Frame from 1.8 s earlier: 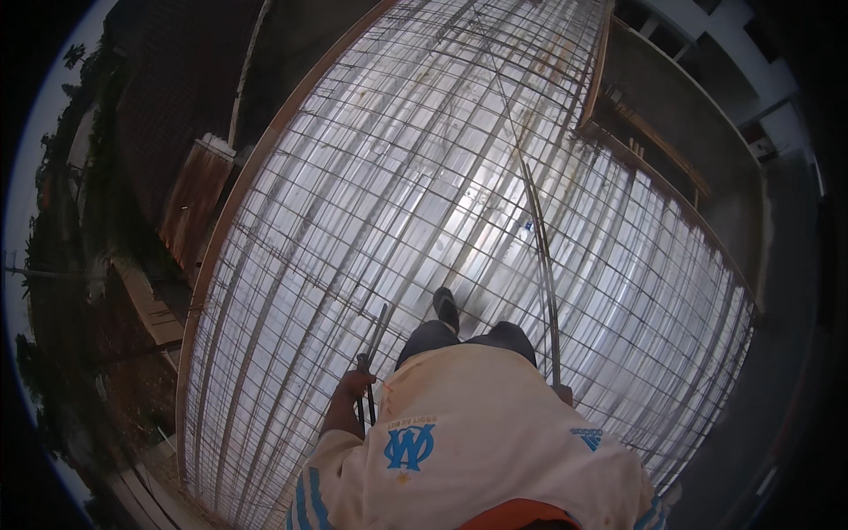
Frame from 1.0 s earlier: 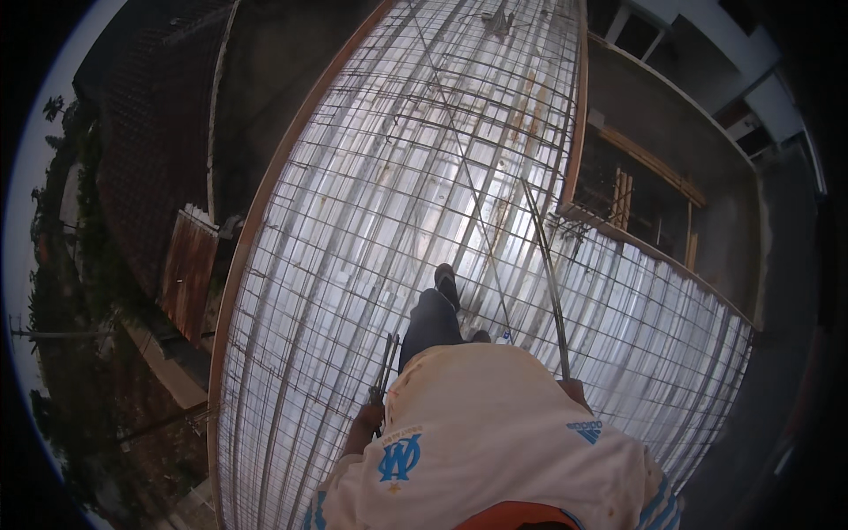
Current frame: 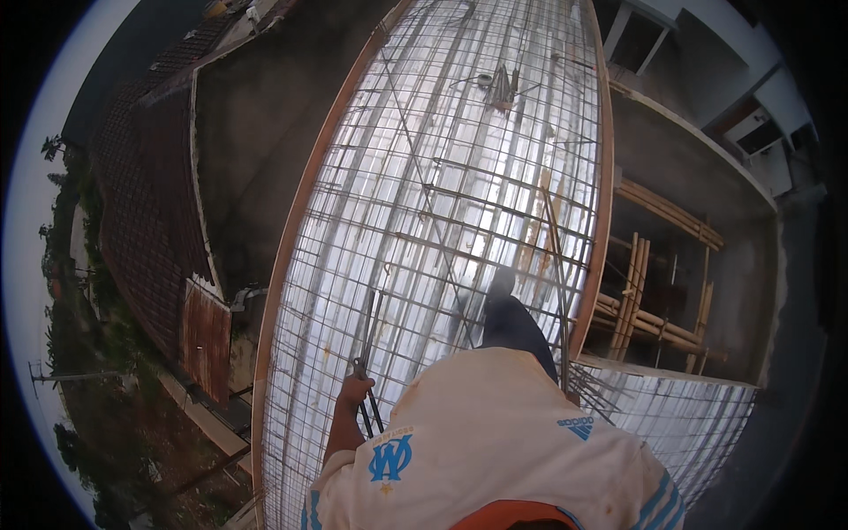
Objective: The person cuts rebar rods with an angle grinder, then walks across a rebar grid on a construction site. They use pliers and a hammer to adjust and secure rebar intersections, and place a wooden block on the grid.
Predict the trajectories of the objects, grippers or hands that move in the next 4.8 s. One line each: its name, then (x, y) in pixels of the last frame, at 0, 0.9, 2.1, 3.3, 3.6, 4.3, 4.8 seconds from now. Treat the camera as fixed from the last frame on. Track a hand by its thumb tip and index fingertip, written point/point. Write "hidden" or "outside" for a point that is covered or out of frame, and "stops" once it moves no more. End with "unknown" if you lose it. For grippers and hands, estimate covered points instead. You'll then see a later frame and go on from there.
long rebar rods: (560, 291) (558, 109) (564, 12) outside outside outside outside
bundle of short rebar pieces: (364, 364) (381, 145) (452, 39) outside outside outside outside
metal pliers: (358, 371) (376, 146) (447, 42) outside outside outside outside
left hand: (369, 383)/(365, 387) (385, 152)/(380, 161) (456, 43)/(452, 50) outside outside outside outside
right hand: (551, 391)/(552, 391) (567, 188)/(571, 194) (584, 39)/(588, 45) outside outside outside outside

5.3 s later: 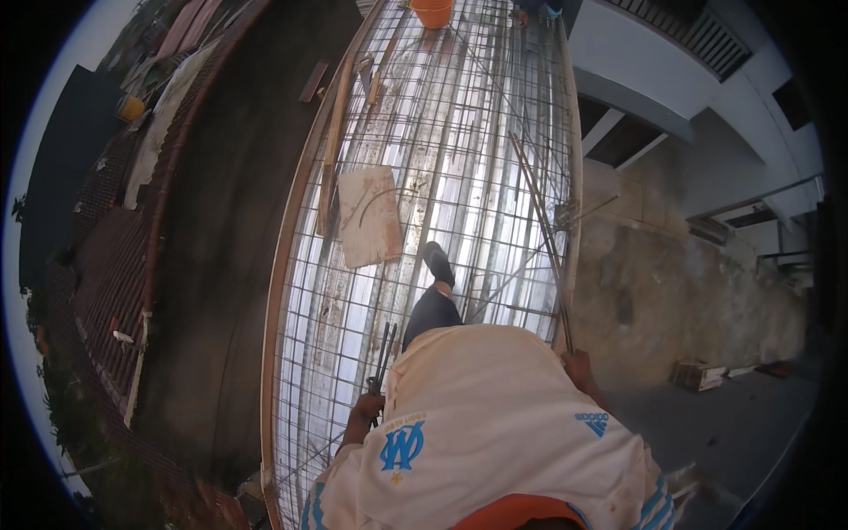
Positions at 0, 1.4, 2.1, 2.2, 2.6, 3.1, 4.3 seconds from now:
long rebar rods: (551, 245) (512, 73) (508, 47) (509, 47) (515, 61) (521, 92) (504, 97)
bundle of short rebar pieces: (380, 374) (369, 160) (360, 83) (357, 79) (350, 86) (343, 137) (373, 57)
metal pliers: (372, 390) (360, 169) hidden hidden hidden hidden hidden
left hand: (386, 396)/(381, 403) (372, 174)/(365, 185) (362, 87)/(357, 95) (359, 83)/(352, 92) (350, 87)/(342, 91) (339, 121)/(325, 133) (369, 57)/(360, 60)
right hand: (561, 362)/(563, 361) (526, 76)/(531, 79) (512, 39)/(516, 41) (511, 39)/(515, 41) (516, 64)/(524, 71) (517, 101)/(522, 106) (516, 89)/(518, 94)

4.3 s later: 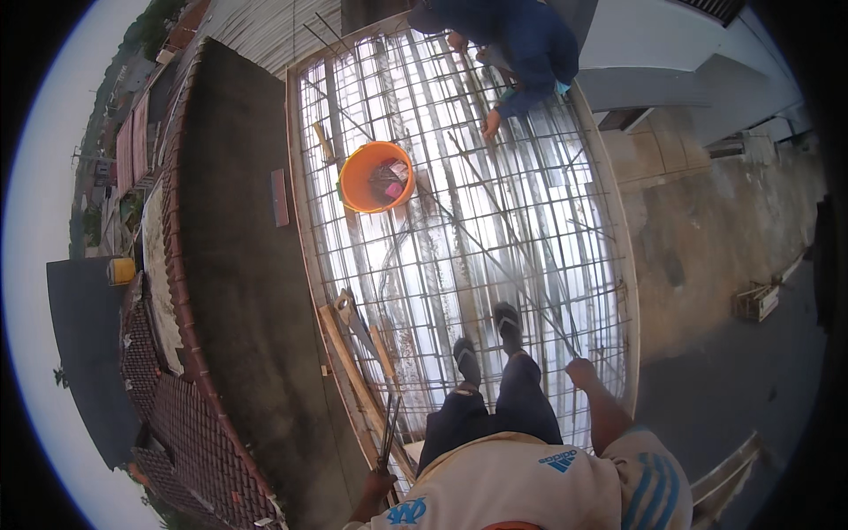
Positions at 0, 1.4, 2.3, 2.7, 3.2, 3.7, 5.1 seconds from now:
bundle of short rebar pieces: (387, 444) (376, 411) (403, 411) (417, 398) (442, 350) (451, 317) (664, 377)
left hand: (396, 479)/(388, 482) (383, 438)/(377, 437) (406, 441)/(396, 436) (410, 432)/(399, 425) (417, 380)/(411, 369) (417, 340)/(412, 327) (602, 413)/(602, 395)
right hand: (563, 370)/(566, 370) (561, 412)/(563, 409) (589, 428)/(587, 424) (595, 434)/(592, 431) (553, 458)/(548, 458) (479, 466)/(477, 467) (540, 431)/(579, 401)

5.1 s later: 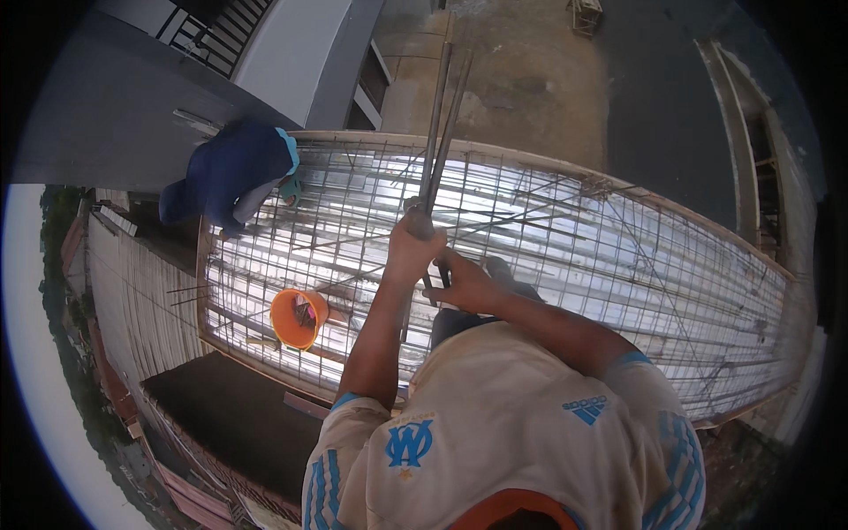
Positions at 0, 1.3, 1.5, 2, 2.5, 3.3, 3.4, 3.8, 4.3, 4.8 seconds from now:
bundle of short rebar pieces: (435, 166) (477, 219) (501, 236) (581, 304) (575, 361) (602, 341) (607, 341) (622, 338) (636, 326) (629, 313)
metal pliers: (419, 223) (499, 253) (527, 274) (591, 329) (589, 372) (642, 357) (648, 358) (662, 351) (681, 323) (685, 293)
left hand: (443, 234)/(430, 229) (471, 241)/(499, 244) (490, 248)/(516, 261) (402, 325)/(400, 327) (406, 293)/(404, 293) (558, 277)/(547, 277) (566, 273)/(556, 273) (579, 253)/(566, 254) (612, 227)/(601, 228) (625, 236)/(616, 237)
right hand: (430, 293)/(436, 249) (521, 285)/(524, 273) (539, 295)/(538, 285) (587, 352)/(592, 349) (577, 384)/(580, 387) (636, 374)/(638, 375) (643, 374)/(645, 375) (656, 366)/(658, 369) (682, 338)/(682, 340) (689, 309)/(689, 307)

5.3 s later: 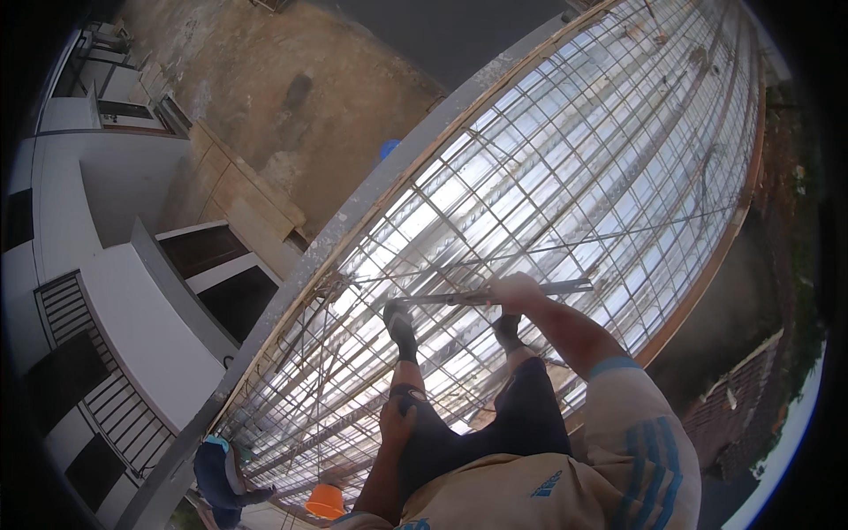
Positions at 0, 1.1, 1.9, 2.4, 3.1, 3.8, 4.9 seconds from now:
bundle of short rebar pieces: (490, 295) (413, 245) stops
metal pliers: (477, 298) (445, 224) (576, 338) (586, 327) (605, 344) hidden hidden
left hand: (413, 409)/(399, 398) (429, 412)/(413, 401) (435, 400)/(423, 388) (431, 455)/(417, 447) (423, 465)/(414, 455) (428, 466)/(423, 459) (522, 470)/(532, 463)
right hand: (503, 300)/(499, 292) (466, 221)/(464, 215) (586, 354)/(590, 352) (604, 347)/(606, 343) (617, 365)/(619, 367) (599, 305)/(603, 304) (568, 233)/(572, 230)

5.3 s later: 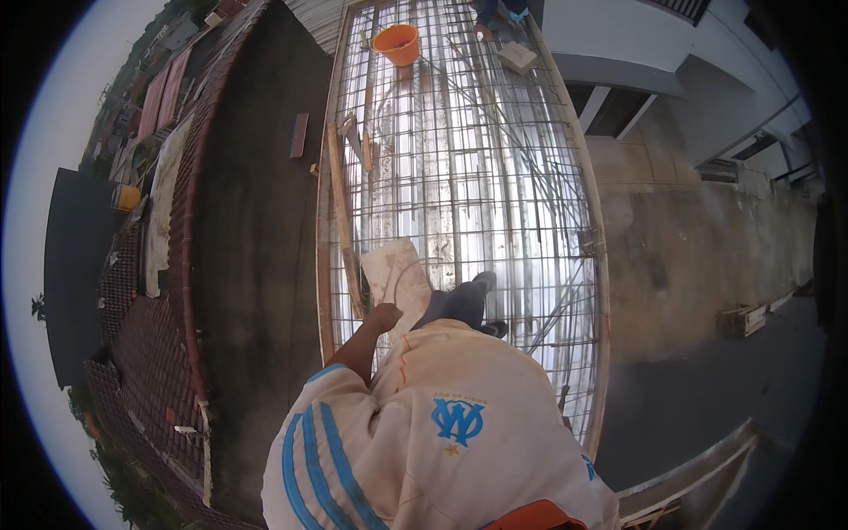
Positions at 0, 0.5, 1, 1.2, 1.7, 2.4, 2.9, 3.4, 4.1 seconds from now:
metal pliers: hidden hidden hidden hidden (544, 154) (527, 108) (466, 57) (440, 69) (456, 66)
left hand: (400, 312)/(395, 317) (396, 289)/(394, 294) (399, 192)/(400, 199) (390, 204)/(391, 212) (382, 237)/(385, 248) (367, 184)/(369, 195) (333, 87)/(337, 94) (365, 108)/(366, 115) (389, 110)/(380, 108)
right hand: (547, 406)/(545, 409) (557, 360)/(555, 362) (565, 291)/(565, 294) (575, 264)/(576, 267) (553, 170)/(555, 173) (530, 117)/(534, 122) (469, 66)/(473, 69) (442, 68)/(447, 70) (448, 60)/(450, 62)

